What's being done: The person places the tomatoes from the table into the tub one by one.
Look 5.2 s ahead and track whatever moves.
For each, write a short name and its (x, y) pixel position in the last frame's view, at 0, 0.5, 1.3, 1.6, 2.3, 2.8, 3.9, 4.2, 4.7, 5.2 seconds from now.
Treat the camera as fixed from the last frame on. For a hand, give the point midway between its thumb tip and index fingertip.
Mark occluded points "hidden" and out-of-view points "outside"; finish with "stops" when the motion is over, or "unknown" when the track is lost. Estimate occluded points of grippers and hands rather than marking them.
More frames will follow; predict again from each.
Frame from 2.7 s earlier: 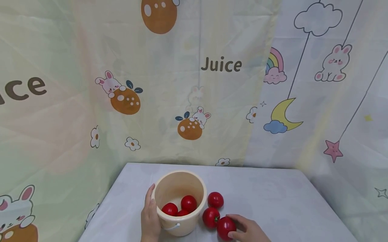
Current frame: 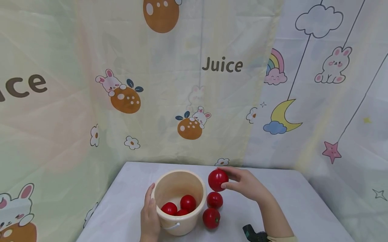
red tomato: (218, 180) (209, 177) (190, 176) (184, 176) (179, 188) (174, 193) stops
right hand: (221, 179) (213, 175) (191, 172) (185, 173) (178, 186) (173, 191) (174, 184) (182, 176) (198, 171) (212, 178)

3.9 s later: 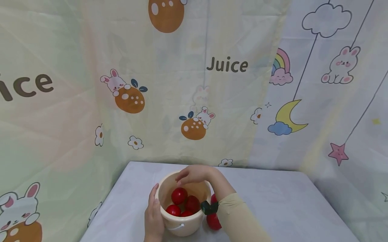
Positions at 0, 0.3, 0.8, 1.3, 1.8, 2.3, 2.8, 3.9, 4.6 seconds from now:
red tomato: (215, 199) (215, 199) (215, 199) (215, 199) (215, 199) (219, 200) (219, 200) (222, 190) (220, 176)
right hand: (178, 185) (186, 177) (203, 172) (216, 178) (219, 193) (220, 199) (220, 200) (224, 190) (222, 176)

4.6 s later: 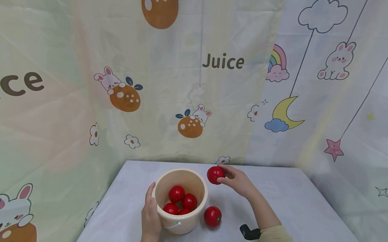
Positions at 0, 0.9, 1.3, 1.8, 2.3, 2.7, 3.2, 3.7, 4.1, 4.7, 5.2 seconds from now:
red tomato: (216, 175) (213, 162) (208, 166) (199, 168) (188, 173) (183, 179) (175, 186) (171, 191) (173, 206) stops
right hand: (219, 174) (217, 162) (211, 164) (201, 167) (190, 171) (183, 178) (174, 184) (169, 191) (169, 188) (188, 176) (209, 180)

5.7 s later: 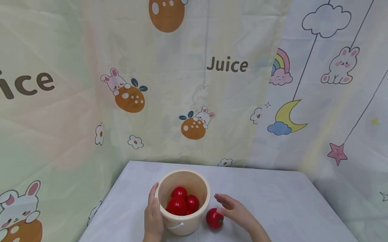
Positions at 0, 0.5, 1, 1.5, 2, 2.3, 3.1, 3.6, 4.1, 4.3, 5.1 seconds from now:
red tomato: (214, 218) (214, 218) (215, 217) (215, 217) (218, 206) (220, 197) (221, 174) (216, 167) (204, 165) (198, 165) (180, 175)
right hand: (217, 203) (215, 213) (215, 216) (216, 216) (219, 204) (221, 195) (223, 174) (218, 166) (204, 164) (198, 163) (180, 175)

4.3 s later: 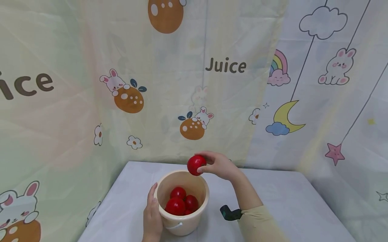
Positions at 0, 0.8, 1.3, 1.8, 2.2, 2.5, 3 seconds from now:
red tomato: (196, 165) (179, 175) (176, 183) (175, 188) (169, 191) stops
right hand: (197, 163) (179, 175) (174, 182) (173, 184) (174, 180) (182, 176) (216, 189)

